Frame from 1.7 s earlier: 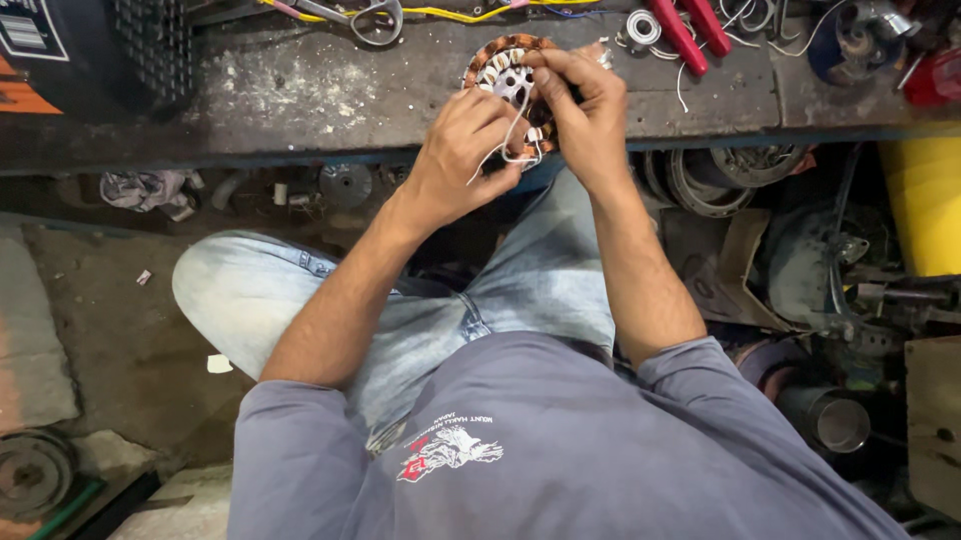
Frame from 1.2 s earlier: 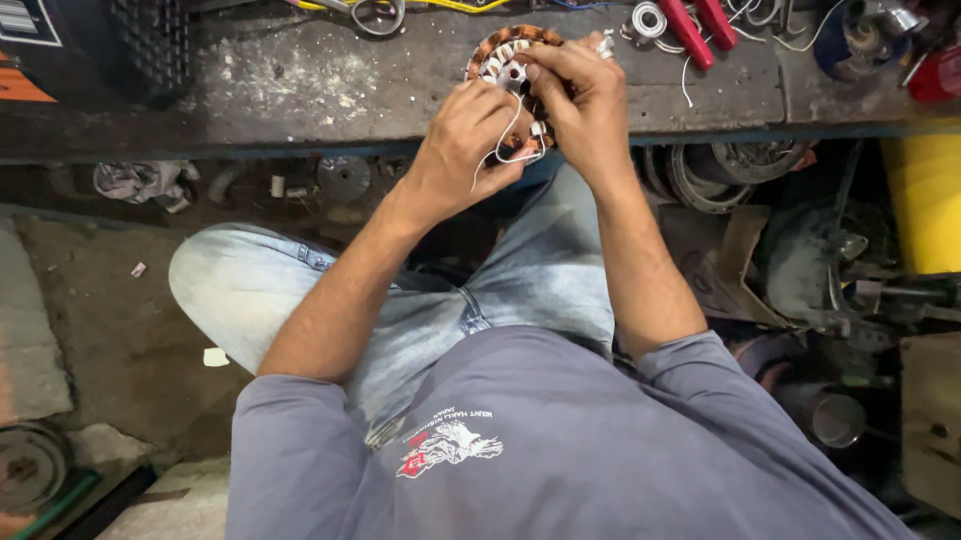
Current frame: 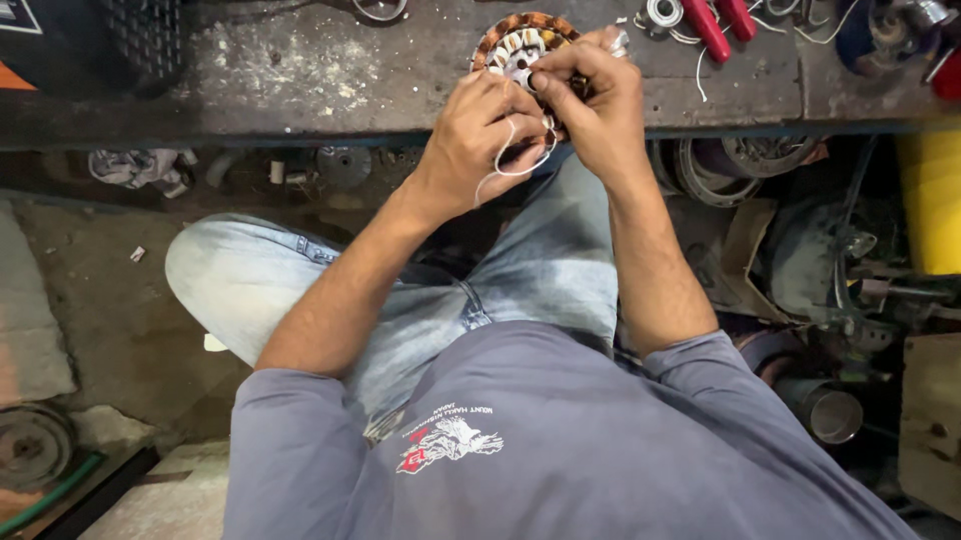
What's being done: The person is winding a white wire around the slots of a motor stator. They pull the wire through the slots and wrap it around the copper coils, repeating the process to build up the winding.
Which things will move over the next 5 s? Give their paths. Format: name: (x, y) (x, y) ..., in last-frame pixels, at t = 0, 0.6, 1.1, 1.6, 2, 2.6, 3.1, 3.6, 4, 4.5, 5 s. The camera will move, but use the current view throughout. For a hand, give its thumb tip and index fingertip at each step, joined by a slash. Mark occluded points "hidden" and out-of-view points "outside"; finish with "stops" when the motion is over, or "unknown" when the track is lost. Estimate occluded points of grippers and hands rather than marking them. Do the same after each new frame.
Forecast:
white winding string: (502, 154) (571, 143) (566, 111) (550, 159) (563, 194) (536, 171) (549, 164) (560, 141) (614, 174) (586, 183) (554, 148)
left hand: (540, 151)/(537, 132) (556, 146)/(558, 133) (564, 146)/(558, 133) (569, 274)/(615, 169) (541, 150)/(528, 143) (546, 174)/(533, 173) (551, 187)/(543, 184) (503, 109)/(523, 77) (603, 22)/outside (546, 98)/(593, 56) (539, 80)/(569, 34)
right hand: (536, 78)/(540, 67) (547, 92)/(546, 85) (563, 156)/(566, 126) (586, 203)/(581, 199) (616, 233)/(573, 229) (508, 294)/(509, 266) (553, 217)/(562, 200) (586, 209)/(574, 239) (721, 249)/(712, 271) (660, 281)/(655, 300) (571, 214)/(555, 189)

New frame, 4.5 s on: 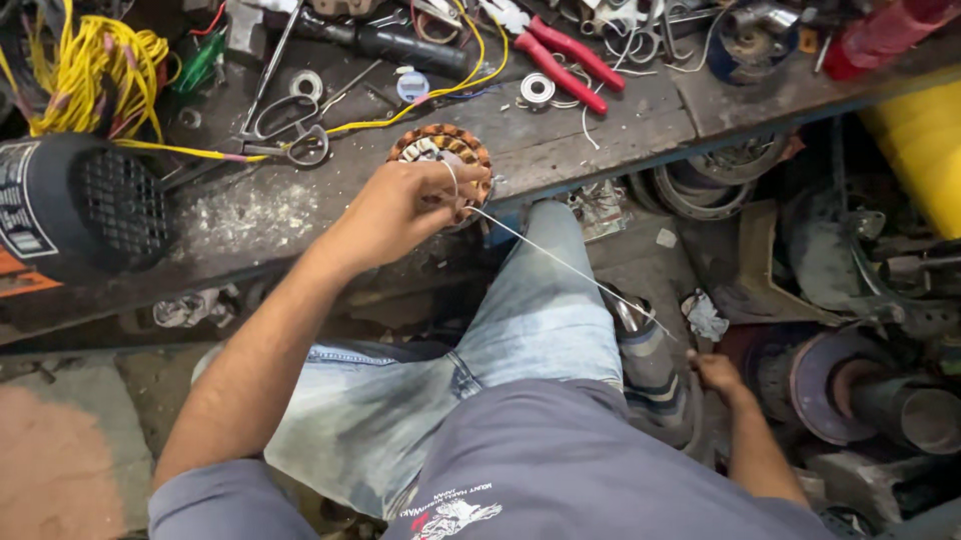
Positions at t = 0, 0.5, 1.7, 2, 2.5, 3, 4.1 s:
round copper-wound motor stator: (441, 174) (441, 174) (451, 189) (449, 187) (443, 184) (426, 209) (428, 206)
white winding string: (548, 255) (498, 236) (520, 282) (531, 271) (557, 263) (570, 257) (602, 270)
left hand: (452, 209)/(481, 169) (451, 194)/(467, 155) (453, 199)/(454, 189) (463, 215)/(475, 203) (460, 223)/(475, 203) (467, 236)/(460, 224) (481, 246)/(463, 218)
right hand: (672, 327)/(677, 347) (541, 285)/(527, 266) (561, 357)/(587, 373) (567, 346)/(587, 367) (619, 337)/(639, 356) (654, 286)/(642, 300) (770, 247)/(767, 286)

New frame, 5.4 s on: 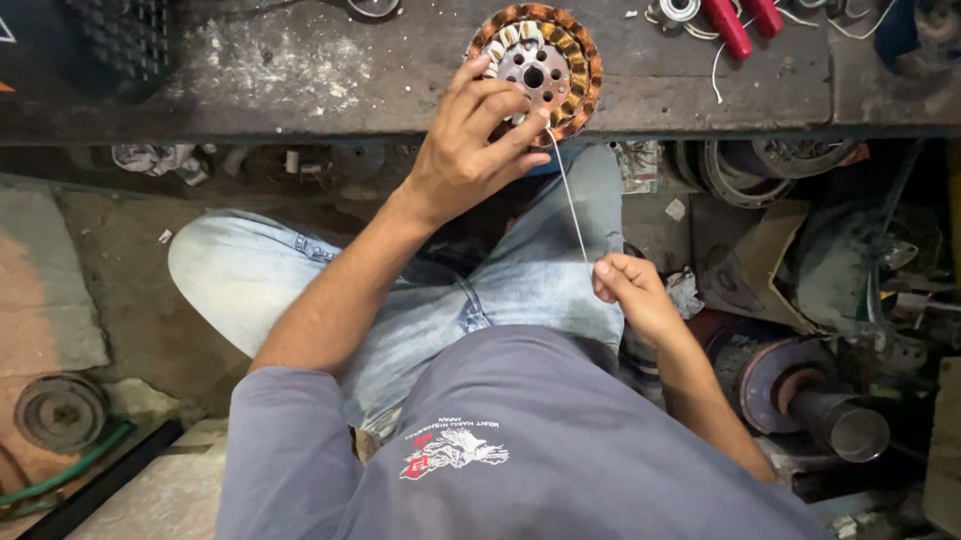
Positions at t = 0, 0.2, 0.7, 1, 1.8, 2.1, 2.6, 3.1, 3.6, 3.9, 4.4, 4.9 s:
white winding string: (569, 198) (571, 199) (557, 200) (565, 199) (565, 196) (559, 194) (558, 196) (559, 186) (545, 191) (552, 187) (563, 200) (533, 162)
left hand: (547, 159)/(547, 110) (545, 157)/(540, 112) (541, 160)/(551, 110) (544, 163)/(544, 116) (546, 159)/(541, 123) (538, 160)/(560, 106) (531, 158)/(541, 106) (535, 153)/(530, 112) (531, 159)/(549, 106) (539, 161)/(548, 106) (536, 156)/(543, 106) (580, 256)/(604, 198)
right hand: (601, 263)/(601, 287) (614, 249)/(598, 266) (564, 277)/(576, 300) (579, 274)/(594, 300) (571, 266)/(580, 292) (564, 262)/(582, 285) (558, 267)/(568, 287) (585, 240)/(587, 247) (525, 262)/(539, 257) (529, 249)/(536, 236) (567, 265)/(585, 293) (615, 229)/(601, 225)

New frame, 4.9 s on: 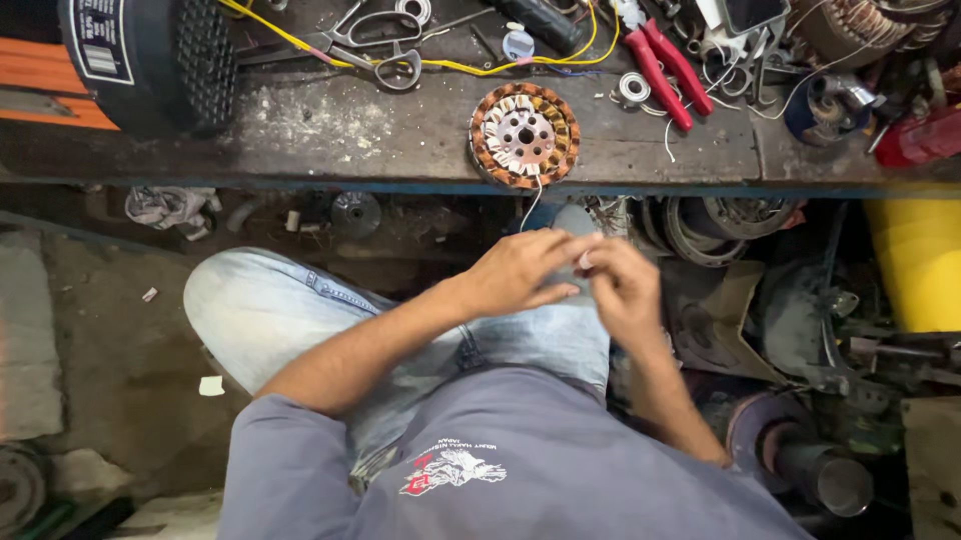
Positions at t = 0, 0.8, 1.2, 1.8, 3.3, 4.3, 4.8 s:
round copper-wound motor stator: (526, 135) (526, 135) (526, 135) (526, 135) (526, 135) (526, 135) (546, 126)
white winding string: (530, 210) (573, 234) (562, 241) (554, 260) (494, 221) (501, 35) (499, 87)
thin copper wire needle: hidden hidden hidden hidden (544, 267) (585, 49) (590, 60)
left hand: (573, 288)/(592, 238) (500, 180)/(494, 157) (532, 228)/(527, 259) (543, 234)/(535, 193) (481, 204)/(454, 219) (519, 51)/(506, 18) (566, 171)/(559, 154)
right hand: (601, 267)/(589, 263) (651, 236)/(646, 243) (589, 270)/(591, 266) (602, 252)/(601, 248) (586, 296)/(573, 287) (619, 68)/(617, 51) (631, 74)/(626, 59)

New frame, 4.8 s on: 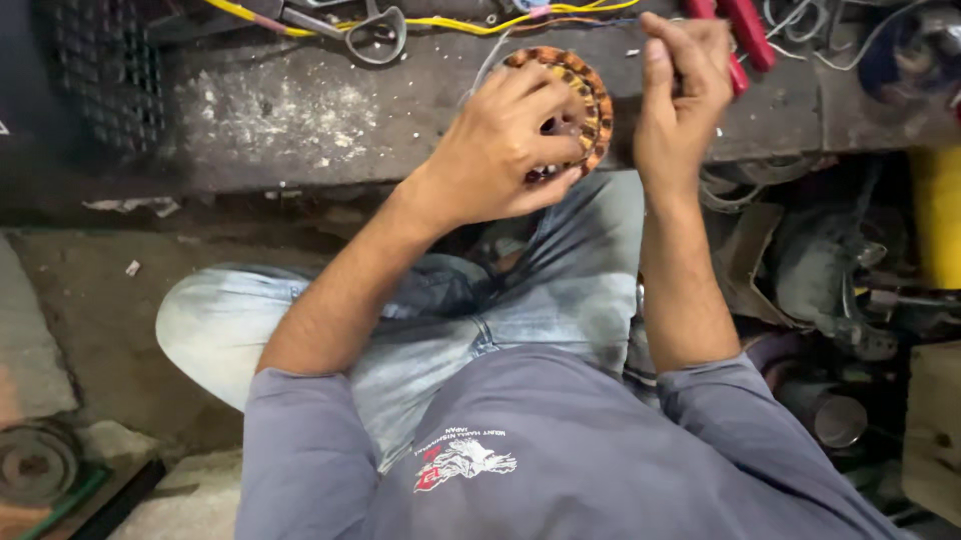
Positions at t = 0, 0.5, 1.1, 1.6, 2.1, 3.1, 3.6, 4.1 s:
round copper-wound motor stator: (547, 114) (538, 112) (524, 109) (529, 113) (534, 105) (551, 115) stops
white winding string: (488, 60) (484, 46) (450, 90) (538, 177) (542, 175) (444, 46) (565, 144) (571, 152)
thin copper wire needle: (601, 21) hidden hidden (605, 74) (601, 94) (617, 51) (639, 47) (638, 50)
left hand: (572, 176)/(564, 159) (567, 187)/(552, 153) (557, 187)/(546, 154) (542, 119)/(524, 69) (572, 145)/(569, 118) (368, 22)/outside (543, 193)/(523, 154) (549, 178)/(530, 153)
right hand: (651, 40)/(646, 20) (660, 39)/(652, 54) (652, 34)/(644, 55) (640, 64)/(626, 49) (615, 75)/(606, 50) (636, 58)/(648, 52) (645, 52)/(660, 45) (640, 61)/(649, 49)

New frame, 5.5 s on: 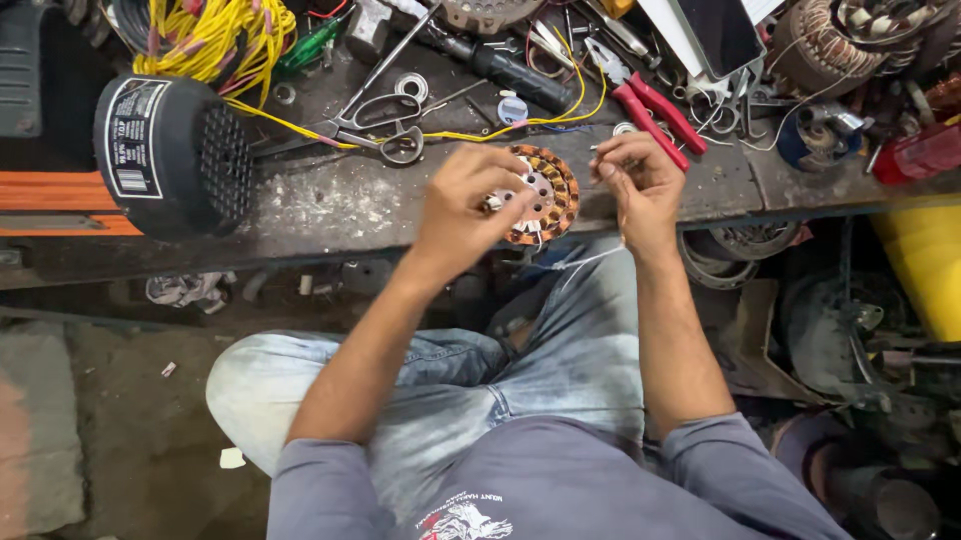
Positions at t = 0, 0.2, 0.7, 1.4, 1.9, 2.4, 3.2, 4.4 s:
white winding string: (578, 261) (573, 286) (583, 257) (577, 338) (598, 302) (622, 305) (576, 234) (538, 208)
thin copper wire needle: (595, 159) (590, 175) (578, 221) (566, 225) (573, 229) (673, 223) (593, 177) (529, 181)
left hand: (529, 192)/(518, 188) (557, 224)/(552, 211) (561, 228)/(555, 225) (553, 238)/(540, 240) (560, 242)/(542, 240) (558, 239)/(542, 228) (518, 195)/(508, 192) (523, 196)/(517, 184)
right hand: (602, 163)/(611, 159) (585, 203)/(593, 202) (586, 228)/(595, 226) (572, 231)/(579, 225) (584, 215)/(597, 209) (598, 211)/(614, 205) (556, 186)/(562, 179) (535, 200)/(537, 191)

